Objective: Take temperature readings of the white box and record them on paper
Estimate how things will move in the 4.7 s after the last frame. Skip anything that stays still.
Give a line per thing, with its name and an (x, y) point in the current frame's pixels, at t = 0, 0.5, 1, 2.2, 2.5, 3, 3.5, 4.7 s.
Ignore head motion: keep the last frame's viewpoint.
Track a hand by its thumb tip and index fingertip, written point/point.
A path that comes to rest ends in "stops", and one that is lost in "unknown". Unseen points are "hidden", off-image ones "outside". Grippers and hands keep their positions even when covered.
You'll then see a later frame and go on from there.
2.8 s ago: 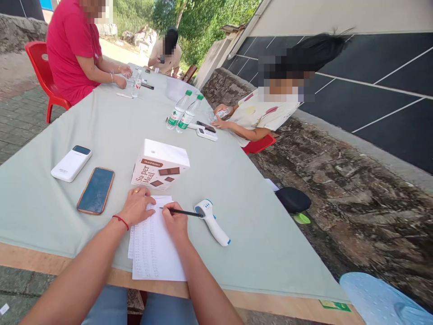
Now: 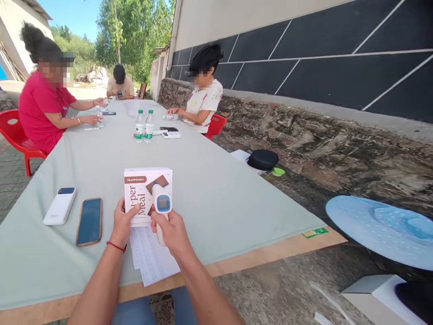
white Super Meal box: (147, 196) (145, 194) (132, 185) (136, 184) stops
white and blue infrared thermometer: (161, 209) (161, 205) (162, 212) (204, 213) stops
black pen: (158, 223) (158, 223) (158, 223) (158, 223) (159, 216) (155, 210) stops
left hand: (140, 204)/(133, 197) (138, 202)/(132, 195) (131, 198)/(122, 193) unknown
right hand: (152, 212)/(154, 219) (151, 210)/(151, 218) (148, 223)/(150, 226) (172, 210)/(163, 209) (174, 212)/(171, 214) (156, 217)/(157, 217) stops

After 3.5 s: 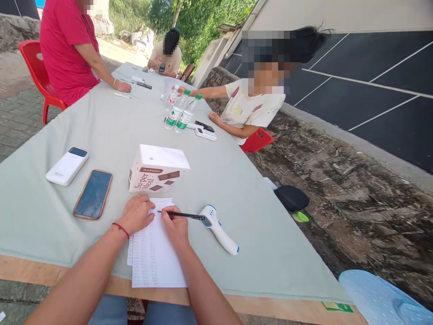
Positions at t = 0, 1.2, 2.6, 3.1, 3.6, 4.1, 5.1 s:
white Super Meal box: (158, 169) (158, 169) (158, 169) (158, 169) (152, 167) (184, 197) (185, 199)
white and blue infrared thermometer: (218, 229) (218, 229) (218, 229) (218, 229) (210, 218) (247, 241) (220, 231)
black pen: (183, 214) (184, 216) (185, 215) (181, 225) (166, 231) stops
left hand: (152, 213)/(154, 211) (152, 213)/(154, 211) (151, 213)/(153, 211) (141, 187)/(129, 176) (143, 184)/(129, 169) (161, 203)/(153, 190) (161, 205)/(155, 190)
right hand: (163, 212)/(162, 213) (164, 213)/(164, 214) (167, 212)/(166, 213) (173, 209)/(168, 204) (201, 221)/(207, 211) (214, 237)/(203, 232) (191, 227)/(186, 230)

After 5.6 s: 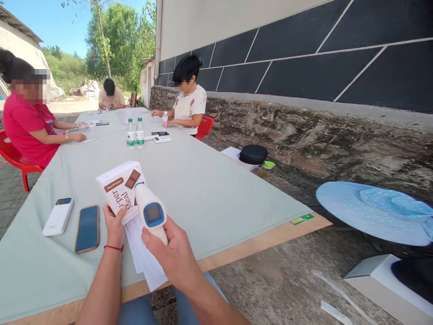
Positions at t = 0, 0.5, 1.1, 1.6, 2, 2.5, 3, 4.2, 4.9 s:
white Super Meal box: (123, 190) (130, 186) (135, 188) stops
white and blue infrared thermometer: (153, 217) (166, 212) (193, 208) (198, 213) stops
black pen: (145, 230) (145, 230) (145, 230) (143, 229) (156, 204) (152, 210) (150, 213) stops
left hand: (126, 205)/(115, 202) (126, 202)/(113, 193) (134, 217)/(131, 220) (151, 235)/(148, 222) (146, 232)/(148, 219) (150, 229)/(149, 223) stops
right hand: (142, 233)/(141, 228) (155, 226)/(152, 218) (194, 213)/(193, 207) (165, 221)/(161, 225) (160, 216)/(161, 215) (156, 222)/(159, 224) stops

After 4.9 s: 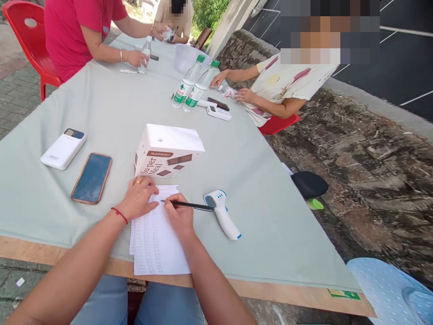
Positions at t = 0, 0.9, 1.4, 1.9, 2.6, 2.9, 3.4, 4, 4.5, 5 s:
white Super Meal box: (168, 151) (168, 151) (168, 151) (168, 151) (166, 152) (165, 154) (171, 181) (179, 187) (179, 187) (159, 158)
white and blue infrared thermometer: (223, 214) (223, 214) (223, 214) (223, 214) (223, 214) (211, 206) (214, 232) (203, 211) (197, 211) hidden
black pen: (188, 205) (190, 205) (189, 206) (189, 205) (166, 223) stops
left hand: (156, 203)/(157, 196) (156, 203)/(158, 197) (155, 203)/(157, 196) (156, 203)/(157, 196) (149, 173)/(131, 148) (150, 175)/(138, 154) (149, 181)/(144, 170) (152, 187)/(148, 174) (153, 185)/(148, 173) (146, 173)/(132, 159)
right hand: (167, 202)/(168, 204) (169, 202)/(169, 204) (168, 203)/(170, 205) (168, 202)/(170, 204) (200, 198)/(202, 184) (210, 212)/(213, 204) (196, 232)/(183, 224) (181, 205)/(176, 212) (176, 204)/(173, 214) (183, 271)/(174, 265)

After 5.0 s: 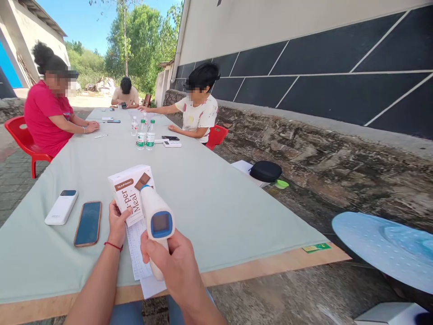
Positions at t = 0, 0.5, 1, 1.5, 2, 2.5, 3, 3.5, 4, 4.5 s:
white and blue infrared thermometer: (158, 226) (181, 216) (211, 223) stops
black pen: (147, 233) (147, 233) (147, 233) (148, 225) (158, 217) (153, 216) stops
right hand: (144, 240)/(145, 245) (179, 226)/(179, 214) (185, 221)/(181, 214) (173, 221)/(169, 223) (158, 227)/(160, 228) (160, 229)/(162, 230) stops

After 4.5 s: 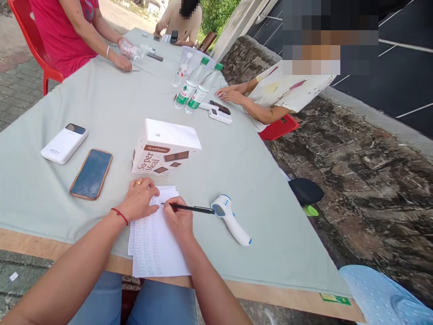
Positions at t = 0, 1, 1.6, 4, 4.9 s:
white Super Meal box: (166, 147) (166, 147) (166, 147) (166, 173) (152, 153)
white and blue infrared thermometer: (231, 219) (231, 219) (231, 219) hidden (196, 206)
black pen: (189, 208) (190, 208) (191, 207) (153, 224) (153, 224)
left hand: (157, 206)/(158, 197) (157, 206)/(158, 197) (156, 206)/(158, 197) (146, 179)/(146, 167) (146, 174)/(135, 156)

